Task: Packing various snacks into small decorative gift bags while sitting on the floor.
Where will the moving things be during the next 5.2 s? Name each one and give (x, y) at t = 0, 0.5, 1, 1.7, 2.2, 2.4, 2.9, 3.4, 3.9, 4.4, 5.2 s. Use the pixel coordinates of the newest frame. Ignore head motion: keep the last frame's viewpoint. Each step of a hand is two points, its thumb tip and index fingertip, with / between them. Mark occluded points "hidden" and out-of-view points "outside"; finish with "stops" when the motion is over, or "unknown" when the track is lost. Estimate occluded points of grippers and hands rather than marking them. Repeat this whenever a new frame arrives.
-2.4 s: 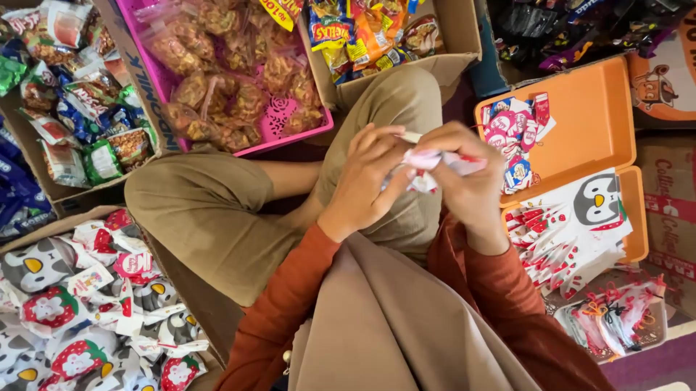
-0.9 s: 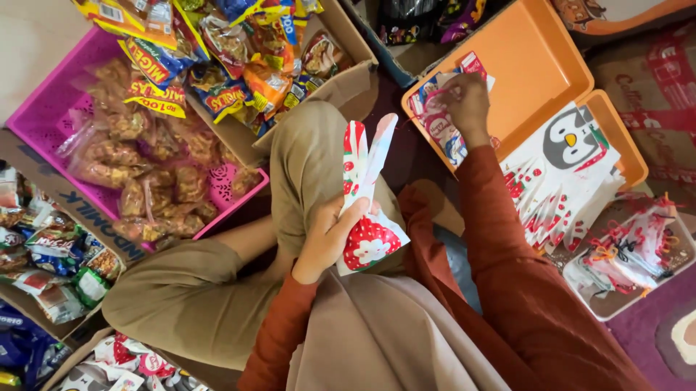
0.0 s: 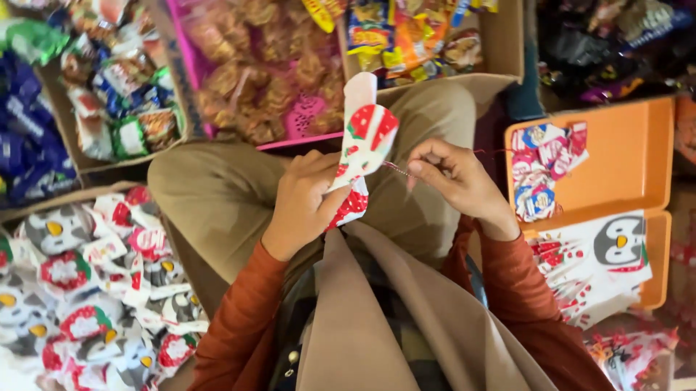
strawberry-print gift bag: (348, 201) (315, 189) (323, 190) (296, 213) (300, 208) (300, 204) (295, 187) (290, 187) (282, 190) (294, 187) (300, 186)
pink gift tag with string: (457, 152) (340, 156) (372, 159) (322, 206) (314, 206) (312, 205) (307, 200) (305, 203) (308, 208) (311, 192) (318, 187)
left hand: (357, 178)/(350, 190) (340, 196)/(347, 185) (312, 193)/(318, 194) (311, 198)/(306, 195) (313, 189)/(306, 176) (311, 190)/(308, 190) (296, 189)/(303, 193) (296, 189)/(304, 193) (309, 183)/(310, 173) (305, 178)/(294, 166) (307, 189)/(299, 193)
right hand: (415, 167)/(408, 169) (360, 132)/(348, 112) (376, 112)/(369, 103) (305, 189)/(308, 181) (316, 182)/(310, 173) (314, 171)/(308, 166) (321, 155)/(321, 155) (318, 147)/(316, 150) (294, 184)/(291, 181) (303, 165)/(296, 165) (322, 144)/(317, 140)

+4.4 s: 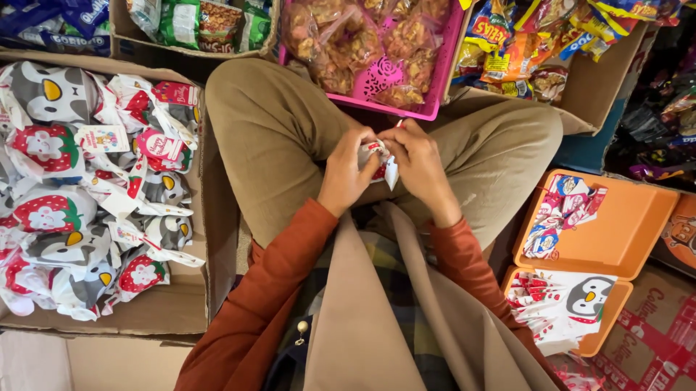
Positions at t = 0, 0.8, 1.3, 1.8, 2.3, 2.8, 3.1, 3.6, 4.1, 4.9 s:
strawberry-print gift bag: (375, 161) (380, 162) (396, 138) (396, 134) (350, 120) (167, 186) (112, 216) (102, 218) stops
pink gift tag with string: (391, 174) (400, 171) (414, 150) (326, 149) (227, 148) (117, 148) (103, 188) (97, 191) (80, 204) (80, 204)
penguin-print gift bag: (588, 296) (588, 296) (588, 296) (588, 296) (588, 296) hidden hidden hidden hidden (656, 335)
left hand: (378, 154)/(375, 137) (384, 168)/(370, 167) (393, 180)/(399, 117) (390, 143)/(388, 119) (326, 127)/(322, 101) (141, 215)/(115, 201) (94, 227)/(60, 236) (73, 229)/(45, 235) (227, 103)/(156, 76) (296, 85)/(284, 49)
right hand: (385, 140)/(378, 138) (407, 126)/(404, 120) (413, 128)/(419, 99) (430, 137)/(439, 103) (501, 125)/(502, 108) (548, 98)/(563, 95) (543, 101)/(557, 103) (538, 116)/(547, 117) (524, 103)/(539, 102) (624, 329)/(635, 324)

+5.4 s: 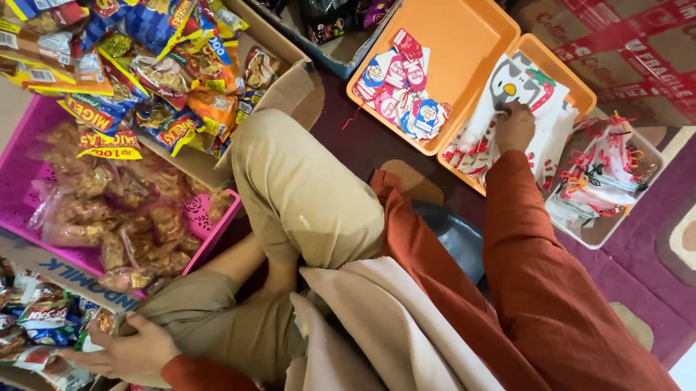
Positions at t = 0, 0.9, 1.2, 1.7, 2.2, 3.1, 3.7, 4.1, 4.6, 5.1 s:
penguin-print gift bag: (513, 91) (162, 210) (159, 223) (148, 300) (135, 311) (172, 303) (147, 310) (142, 329) (100, 368) outside
left hand: (129, 318)/(98, 322) (221, 245)/(209, 243) (205, 257)/(195, 244) (175, 296)/(171, 289) (169, 294)/(170, 297) (155, 314)/(152, 301) (170, 302)/(165, 300) (180, 309)/(164, 299) (125, 379)/(106, 366) outside
right hand: (502, 115)/(501, 107) (235, 195)/(202, 198) (200, 226)/(186, 230) (165, 268)/(163, 273) (165, 282)/(168, 276) (186, 242)/(179, 239) (166, 254)/(166, 253) (134, 303)/(138, 304) (144, 303)/(121, 316) (67, 356)/(55, 361)

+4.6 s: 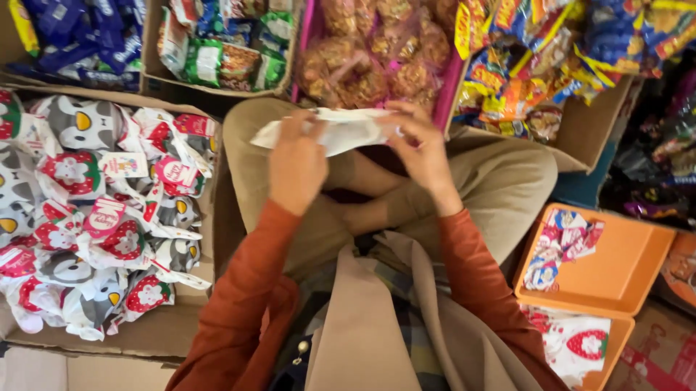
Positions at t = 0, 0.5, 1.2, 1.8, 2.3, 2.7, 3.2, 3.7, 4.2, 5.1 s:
penguin-print gift bag: (339, 130) (266, 112) (294, 126) (283, 124) (228, 114) (152, 112) (171, 120) (259, 138) (249, 140) (220, 147)
clear bag of brown crackers: (324, 67) (318, 57) (361, 103) (265, 115) (189, 124) (131, 131) (144, 135) hidden hidden hidden
green snack packet: (270, 72) (270, 72) (270, 72) (270, 72) (270, 72) (270, 72) (252, 37) (270, 145) (244, 171) hidden
left hand: (316, 148)/(325, 126) (239, 140)/(232, 115) (279, 147)/(286, 110) (302, 165)/(307, 122) (251, 158)/(235, 110) (162, 165)/(111, 115) (177, 172)/(142, 115) (260, 187)/(255, 141) (239, 180)/(224, 135) (232, 177)/(224, 130)
right hand: (387, 135)/(377, 123) (312, 78)/(309, 70) (368, 119)/(382, 96) (288, 134)/(294, 133) (261, 141)/(241, 137) (259, 53)/(246, 34) (258, 58)/(261, 23) (269, 161)/(292, 154) (256, 171)/(250, 173) (230, 152)/(231, 152)

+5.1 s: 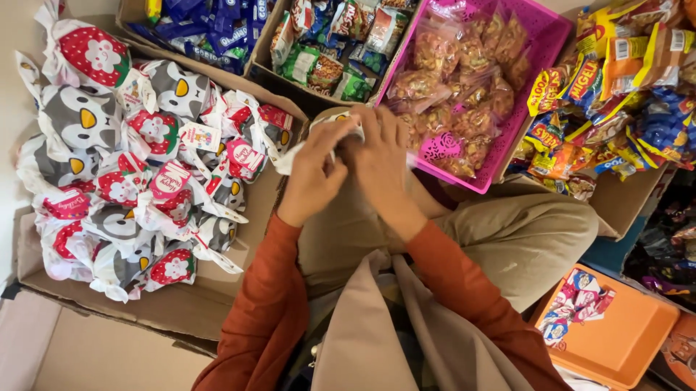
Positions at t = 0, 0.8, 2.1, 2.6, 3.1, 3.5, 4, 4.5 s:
penguin-print gift bag: (339, 133) (327, 132) (300, 28) (346, 45) (427, 152) (496, 230) (588, 304) (567, 295)
green snack packet: hidden hidden (305, 32) (351, 44) (446, 159) (510, 238) (602, 318) hidden
blue cookie packet: hidden hidden hidden (219, 2) (457, 158) (537, 251) (606, 316) (554, 298)
left hand: (337, 162)/(357, 119) (319, 148)/(331, 114) (275, 20)/outside (231, 27)/outside (437, 182)/(435, 141) (477, 238)/(463, 247) (603, 304)/(625, 279) (599, 301)/(621, 277)
right hand: (343, 139)/(343, 139) (331, 139)/(333, 138) (317, 26)/(321, 9) (368, 44)/(368, 30) (452, 166)/(453, 151) (539, 257)/(537, 242) (586, 320)/(604, 300) (557, 304)/(561, 302)

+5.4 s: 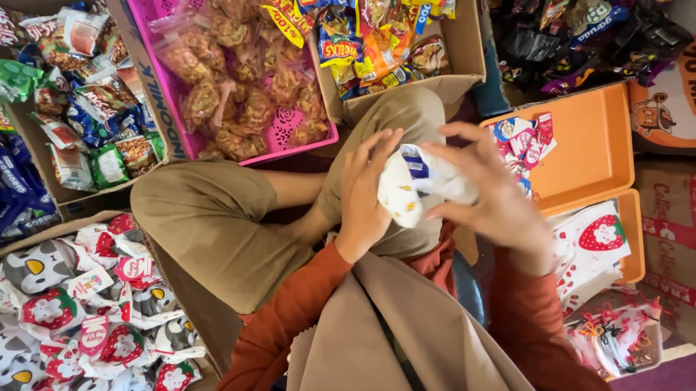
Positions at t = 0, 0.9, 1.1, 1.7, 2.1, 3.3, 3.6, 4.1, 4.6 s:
penguin-print gift bag: (407, 187) (427, 218) (421, 225) (457, 227) (481, 218) (321, 201) (329, 197) (334, 208) (333, 205)
white-backed gift tag with string: hidden hidden hidden hidden (562, 143) (345, 161) (304, 148) (299, 170) hidden
left hand: (406, 181)/(402, 131) (441, 216)/(427, 204) (434, 208)/(425, 218) (470, 199)/(449, 222) (494, 188)/(468, 211) (316, 174)/(315, 186) (321, 179)/(326, 185) (329, 193)/(333, 166) (336, 206)/(324, 207)
right hand: (426, 216)/(427, 150) (432, 150)/(436, 147) (494, 112)/(496, 106) (583, 161)/(588, 157) (562, 141)/(567, 135) (381, 170)/(374, 142) (349, 170)/(343, 130) (333, 187)/(330, 158) (340, 196)/(341, 167)

